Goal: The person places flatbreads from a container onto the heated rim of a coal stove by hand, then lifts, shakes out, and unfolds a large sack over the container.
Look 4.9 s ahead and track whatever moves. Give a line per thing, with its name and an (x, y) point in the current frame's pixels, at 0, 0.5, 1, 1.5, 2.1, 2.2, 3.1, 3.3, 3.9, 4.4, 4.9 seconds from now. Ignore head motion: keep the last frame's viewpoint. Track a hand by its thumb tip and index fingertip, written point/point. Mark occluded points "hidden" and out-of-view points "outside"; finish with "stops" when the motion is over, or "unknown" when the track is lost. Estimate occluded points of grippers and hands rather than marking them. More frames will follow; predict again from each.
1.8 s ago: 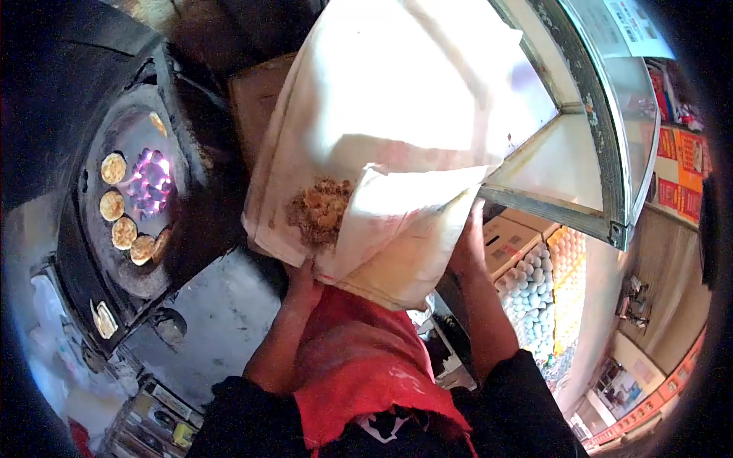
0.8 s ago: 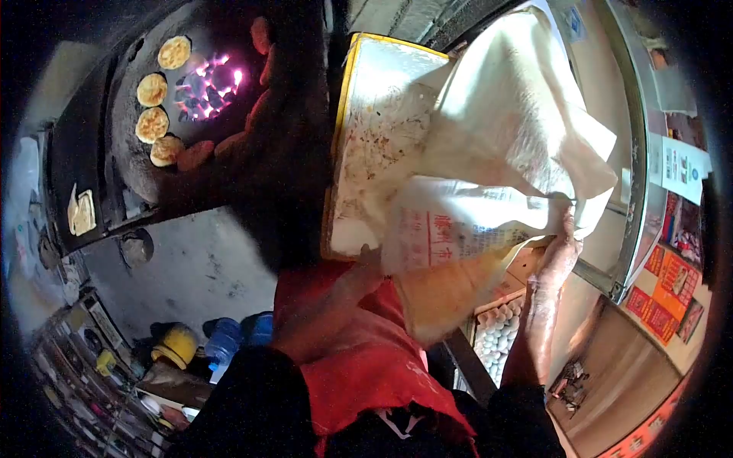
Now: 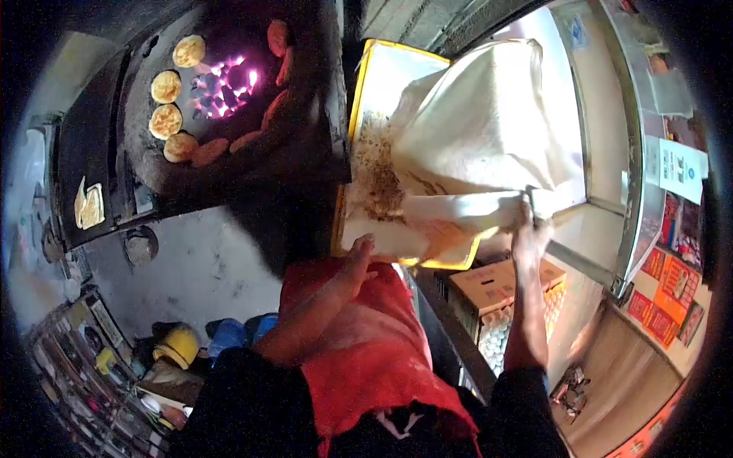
white woven sack: (475, 143) (514, 141) (518, 145) (532, 158) (542, 130) (538, 135) (562, 147) (572, 147) (552, 140) (532, 136) (542, 146)
left hand: (370, 238)/(369, 237) (378, 203)/(372, 207) (444, 181)/(451, 193) (478, 145)/(485, 155) (514, 100)/(502, 91) (529, 90)/(514, 76) (515, 180)/(521, 175) (544, 176)/(539, 161) (542, 29)/(534, 17) (488, 168)/(470, 159) (513, 172)/(509, 176)
right hand: (529, 204)/(532, 192) (558, 209)/(559, 200) (571, 210)/(572, 202) (581, 216)/(587, 201) (587, 169)/(596, 162) (553, 195)/(573, 184) (569, 201)/(578, 196) (586, 207)/(602, 212) (503, 201)/(520, 189) (512, 200)/(517, 193) (531, 214)/(538, 195)

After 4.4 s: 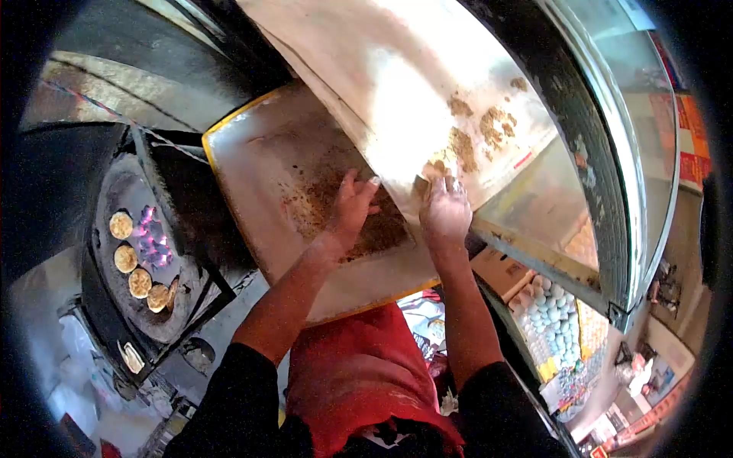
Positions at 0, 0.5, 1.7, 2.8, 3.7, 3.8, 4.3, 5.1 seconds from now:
white woven sack: (412, 92) (395, 114) (246, 329) (292, 253) (283, 253) (286, 259) (273, 262) (285, 240)
left hand: (373, 179)/(360, 174) (399, 167)/(413, 165) (217, 368)/(239, 355) (272, 275)/(298, 261) (270, 307)/(273, 281) (272, 308)/(275, 284) (256, 302)/(274, 291) (269, 306)/(269, 287)
right hand: (434, 191)/(438, 176) (389, 258)/(379, 229) (284, 401)/(306, 385) (327, 302)/(344, 268) (332, 288)/(340, 271) (327, 290)/(326, 279) (313, 338)/(318, 323) (420, 235)/(420, 230)

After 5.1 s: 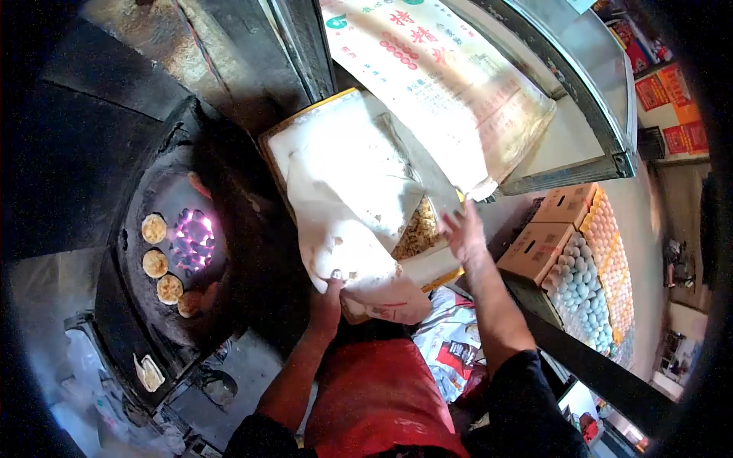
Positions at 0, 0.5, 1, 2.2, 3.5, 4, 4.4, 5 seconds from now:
white woven sack: (353, 212) (357, 209) (358, 224) (402, 232) (390, 262) (371, 283) (359, 317) (365, 300)
yellowed printed flour sack: (447, 86) (451, 65) (447, 75) stops
left hand: (337, 276)/(333, 263) (349, 277)/(352, 271) (346, 268)/(352, 262) (393, 254)/(394, 250) (362, 291)/(353, 283) (359, 324)/(358, 299) (329, 341)/(327, 336) (299, 328)/(311, 311)
right hand: (468, 197)/(462, 204) (518, 130)/(523, 123) (418, 219)/(438, 191) (415, 247)/(423, 227) (437, 251)/(435, 248) (427, 270)/(428, 268) (431, 300)/(428, 297) (461, 287)/(465, 268)

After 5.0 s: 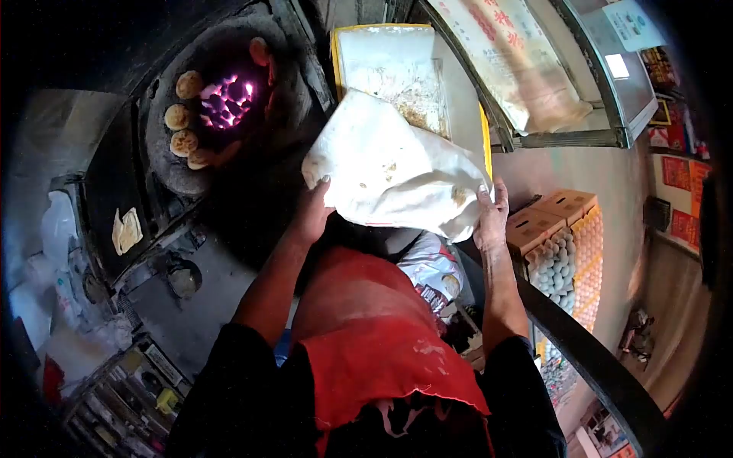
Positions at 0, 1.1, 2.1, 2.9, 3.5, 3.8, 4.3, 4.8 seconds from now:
white woven sack: (395, 172) (401, 191) (419, 182) (386, 179) (356, 199) (310, 214) (293, 192) (337, 169)
left hand: (326, 179)/(338, 172) (403, 141)/(397, 119) (410, 150)/(416, 142) (281, 272)/(282, 269) (250, 313)/(250, 307) (245, 327)/(247, 326) (277, 338)/(275, 336) (187, 340)/(189, 336)
right hand: (477, 191)/(482, 179) (454, 198)/(457, 183) (480, 165)/(462, 151) (495, 166)/(480, 158) (367, 221)/(365, 222) (305, 239)/(309, 240) (288, 220)/(294, 221) (368, 195)/(372, 192)

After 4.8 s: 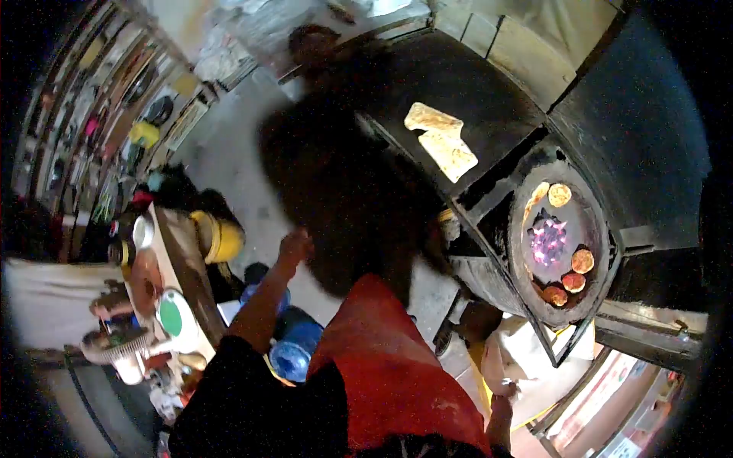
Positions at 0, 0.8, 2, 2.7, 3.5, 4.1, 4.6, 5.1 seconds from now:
white woven sack: (515, 355) (495, 383) (517, 378) (524, 379) (537, 416) (539, 456) (563, 420) (575, 409)
black metal cover plate: (458, 109) (429, 119) (512, 219) (536, 253) (552, 247) stops
left hand: (304, 234)/(308, 235) (366, 46)/(368, 38) (492, 134)/(481, 130) (538, 186)/(529, 175) (489, 358)/(489, 351) (560, 434)/(559, 434) (532, 425)/(539, 420) (533, 390)/(533, 379)
right hand: (507, 385)/(505, 383) (496, 409)/(497, 411) (503, 401)/(502, 400) (510, 400)/(511, 398) (566, 453)/(567, 450) outside (550, 455)/(545, 445) (561, 439)/(556, 443)

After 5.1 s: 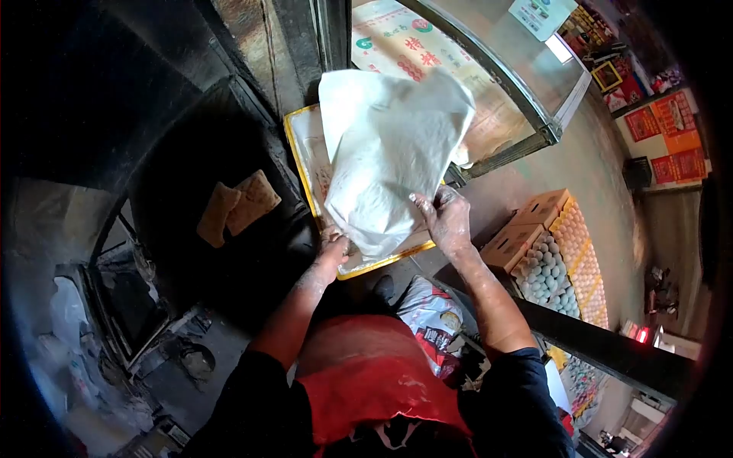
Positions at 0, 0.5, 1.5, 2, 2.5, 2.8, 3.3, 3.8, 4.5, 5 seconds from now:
white woven sack: (389, 155) (378, 196) (394, 229) (388, 240) (381, 237) (396, 233) (394, 258) (394, 256) (399, 237) (388, 232)
left hand: (344, 235)/(337, 228) (372, 195)/(383, 184) (373, 259)/(378, 250) (384, 296)/(403, 280) (398, 298)/(415, 280) (409, 295)/(417, 270) (413, 202)/(413, 200) (399, 207)/(400, 198) (382, 192)/(388, 190) (325, 173)/(333, 174)
right hand: (418, 201)/(430, 204) (395, 283)/(390, 273) (435, 228)/(424, 221) (463, 210)/(439, 199) (416, 243)/(427, 230) (449, 226)/(450, 226) (410, 256)/(428, 229) (397, 263)/(422, 230) (445, 219)/(441, 219) (468, 220)/(471, 205)

